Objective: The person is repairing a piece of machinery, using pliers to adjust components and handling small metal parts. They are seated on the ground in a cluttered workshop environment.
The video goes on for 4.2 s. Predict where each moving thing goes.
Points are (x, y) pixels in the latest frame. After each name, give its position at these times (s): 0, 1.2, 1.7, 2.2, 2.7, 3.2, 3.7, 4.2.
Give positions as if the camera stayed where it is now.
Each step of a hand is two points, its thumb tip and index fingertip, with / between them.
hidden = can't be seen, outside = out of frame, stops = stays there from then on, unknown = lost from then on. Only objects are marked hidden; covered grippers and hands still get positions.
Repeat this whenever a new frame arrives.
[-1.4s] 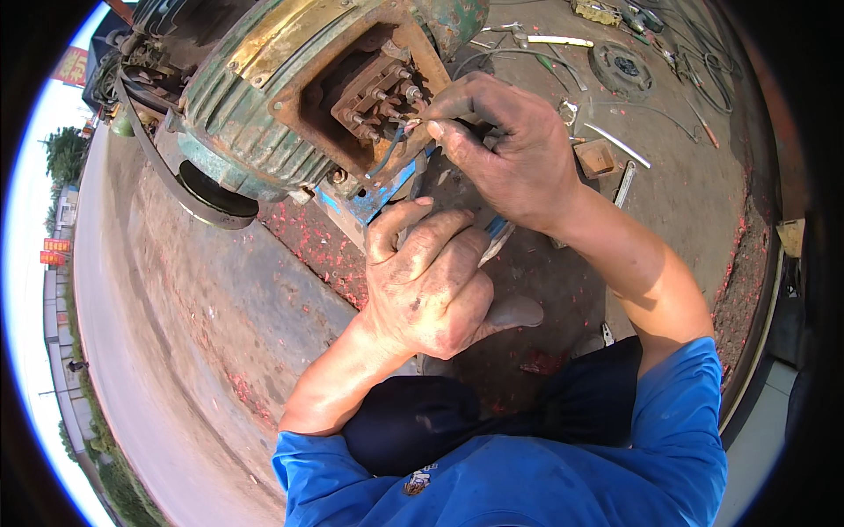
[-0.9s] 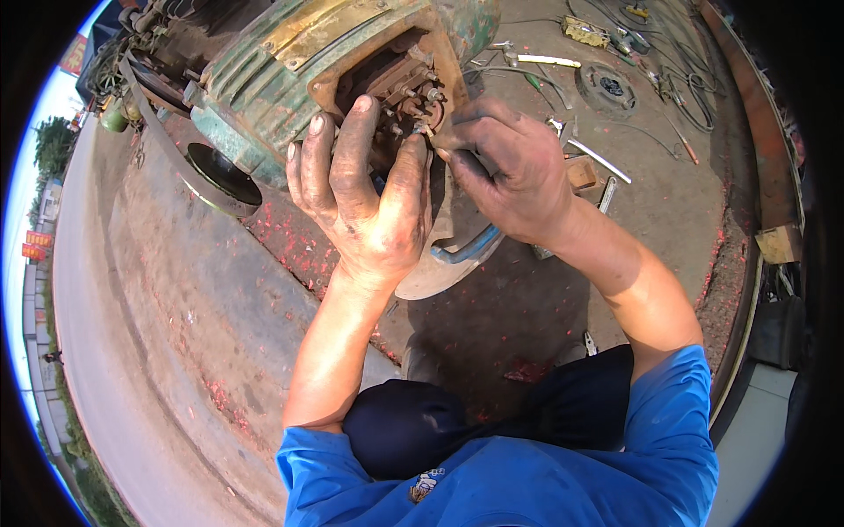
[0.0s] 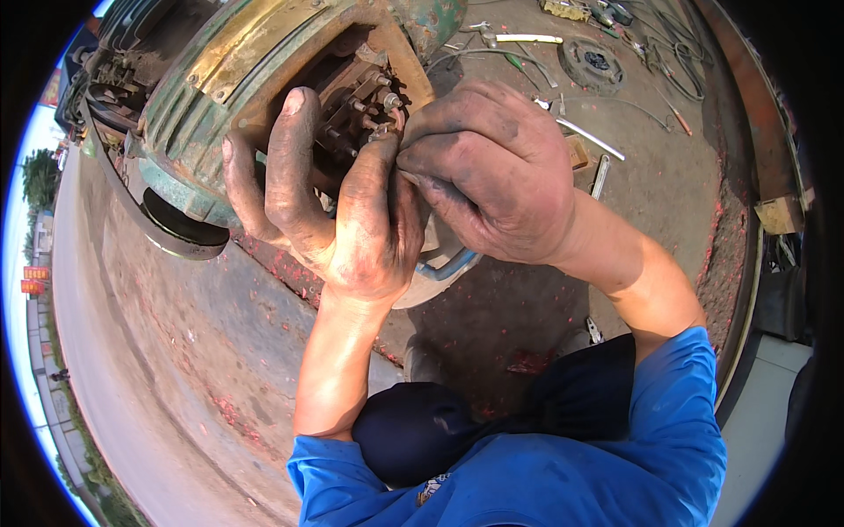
short blue wire: hidden (377, 182) (371, 155) (389, 117) (389, 117) (389, 117) (389, 117) (463, 161)
left hand: (403, 154)/(389, 137) (371, 175)/(353, 168) (386, 241)/(370, 214) (399, 202)/(384, 186) (399, 196)/(402, 182) (391, 177)/(377, 173) (374, 195)/(356, 179) (379, 177)/(374, 156)
right hand: (412, 175)/(411, 158) (391, 175)/(393, 149) (391, 147)/(397, 122) (416, 159)/(433, 146) (407, 183)/(405, 165) (386, 183)/(394, 157) (394, 150)/(388, 119) (414, 158)/(416, 148)

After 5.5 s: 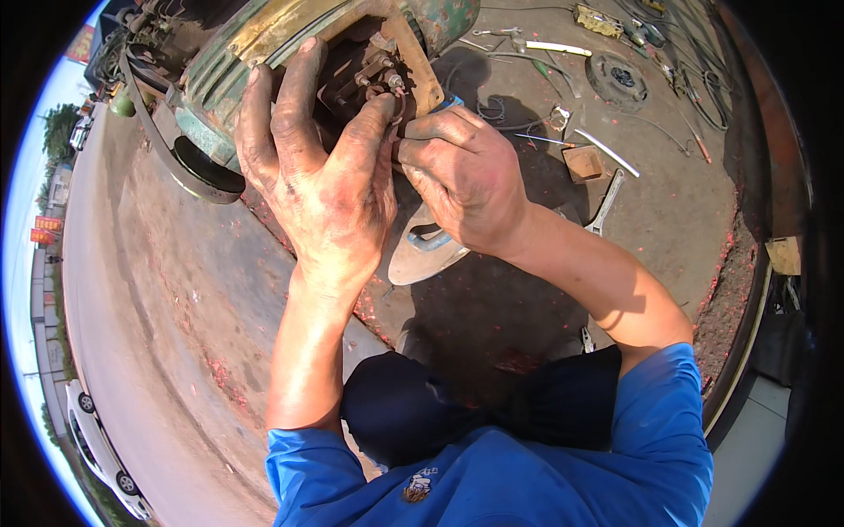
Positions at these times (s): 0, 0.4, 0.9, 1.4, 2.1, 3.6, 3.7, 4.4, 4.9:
short blue wire: hidden (422, 155) (421, 165) (413, 173) hidden (414, 162) (414, 162) (419, 160) (428, 160)
left hand: (384, 129)/(395, 98) (386, 119)/(371, 112) (397, 122)/(387, 108) (390, 128)/(390, 114) (406, 136)/(402, 101) (401, 121)/(395, 106) (401, 121)/(395, 107) (399, 123)/(395, 111) (405, 130)/(403, 112)
right hand: (410, 171)/(407, 161) (422, 165)/(408, 139) (427, 119)/(418, 108) (414, 127)/(415, 117) (413, 108)/(412, 111) (418, 121)/(422, 108) (416, 121)/(420, 108) (427, 132)/(422, 115) (411, 118)/(424, 136)

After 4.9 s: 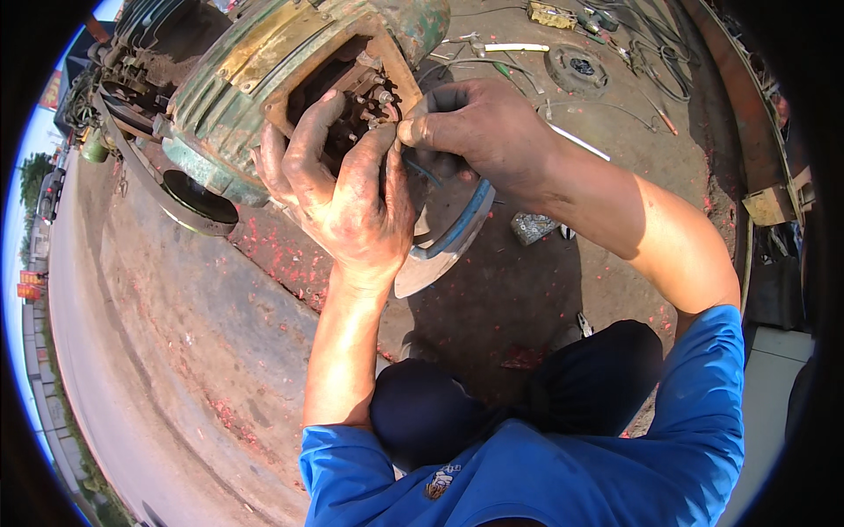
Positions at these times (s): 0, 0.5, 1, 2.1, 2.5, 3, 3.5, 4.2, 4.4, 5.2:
short blue wire: (422, 171) (417, 171) (411, 171) (414, 172) (415, 172) (406, 189) hidden hidden hidden hidden
left hand: (395, 145)/(394, 128) (382, 143)/(386, 132) (389, 154)/(382, 130) (394, 149)/(379, 127) (393, 149)/(380, 136) (360, 149)/(352, 135) (357, 169)/(349, 140) (359, 160)/(351, 141) (353, 159)/(349, 139) (349, 149)/(343, 129)
right hand: (403, 132)/(414, 149) (408, 142)/(408, 123) (389, 121)/(402, 138) (408, 134)/(398, 123) (412, 145)/(403, 132) (383, 156)/(374, 128) (379, 165)/(372, 138) (370, 179)/(369, 157) (369, 174)/(373, 158) (366, 167)/(367, 147)

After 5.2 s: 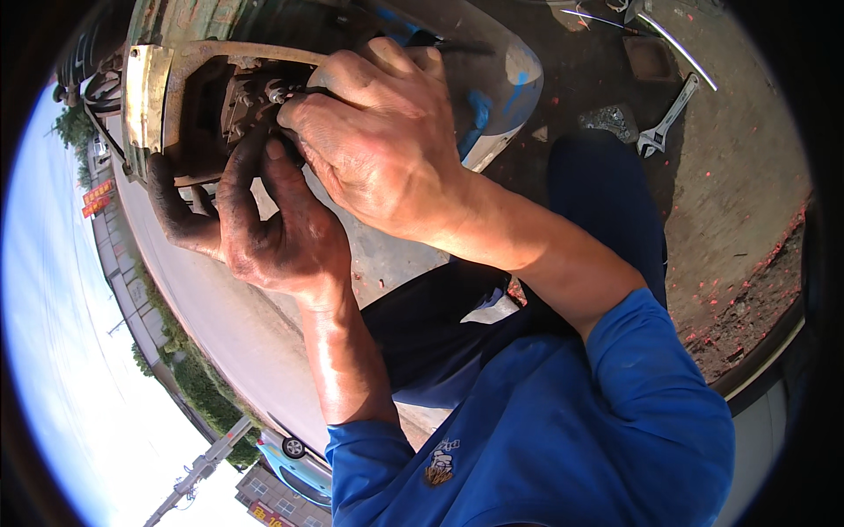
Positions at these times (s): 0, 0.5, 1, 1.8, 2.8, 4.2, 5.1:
left hand: (275, 141)/(259, 126) (271, 141)/(261, 125) (267, 140)/(259, 127) (269, 139)/(255, 131) (266, 143)/(254, 127) (271, 133)/(237, 151) (273, 135)/(241, 151)
right hand: (309, 141)/(297, 127) (303, 136)/(297, 121) (307, 140)/(296, 122) (292, 144)/(295, 128) (307, 121)/(295, 110) (301, 120)/(295, 106) (302, 135)/(292, 117)

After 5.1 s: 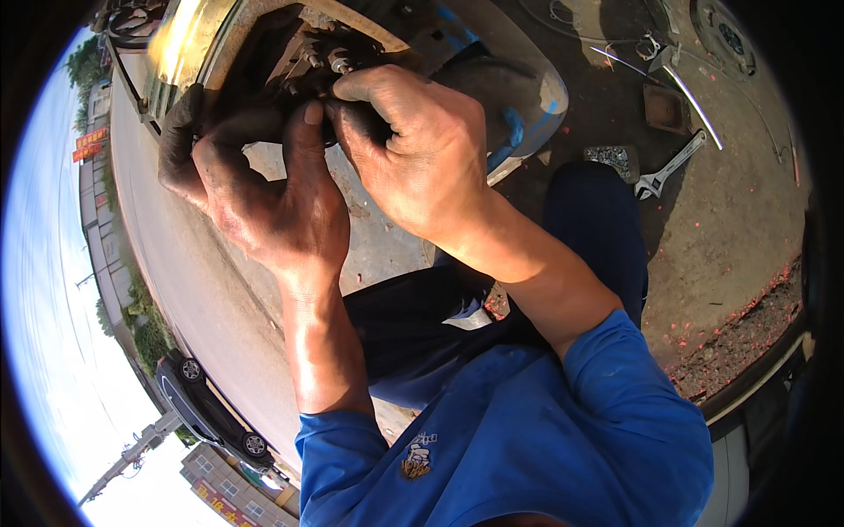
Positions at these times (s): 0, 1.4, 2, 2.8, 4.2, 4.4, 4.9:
metal pliers with dark handles: hidden hidden hidden hidden (620, 323) (604, 289) (645, 263)
short blue wire: hidden (349, 157) (385, 134) hidden hidden hidden hidden
left hand: (318, 105)/(281, 114) (300, 145)/(265, 125) (380, 123)/(354, 80) (400, 109)/(371, 80) (308, 100)/(293, 99) (304, 97)/(294, 98) (389, 97)/(381, 91)
right hand: (343, 113)/(342, 92) (351, 107)/(355, 93) (387, 108)/(393, 89) (403, 107)/(419, 100) (650, 266)/(657, 262) (597, 301)/(610, 292) (624, 270)/(633, 259)

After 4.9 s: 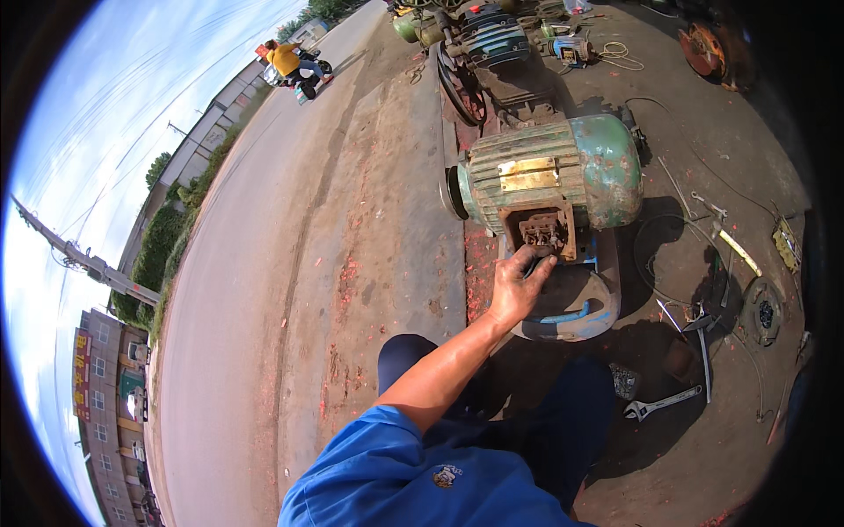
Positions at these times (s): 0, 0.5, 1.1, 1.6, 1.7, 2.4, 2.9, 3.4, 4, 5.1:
metal pliers with dark handles: (605, 455) (668, 421) (578, 293) (555, 260) (553, 261) (552, 260) (560, 262) (546, 260) (534, 273) hidden
left hand: (551, 260)/(548, 255) (544, 258)/(548, 246) (545, 256)/(559, 247) (543, 260)/(556, 258) (543, 262)/(557, 261) (539, 262)/(558, 257) (543, 266)/(559, 263) (544, 265)/(560, 263) (545, 265)/(552, 252) (548, 280)/(556, 252)
right hand: (581, 473)/(593, 470) (673, 406)/(674, 393) (616, 346)/(618, 315) (602, 292)/(597, 267) (607, 286)/(599, 262) (606, 277)/(607, 254) (623, 285)/(609, 253) (606, 282)/(604, 256) (598, 287)/(602, 269) (570, 273)/(567, 258)

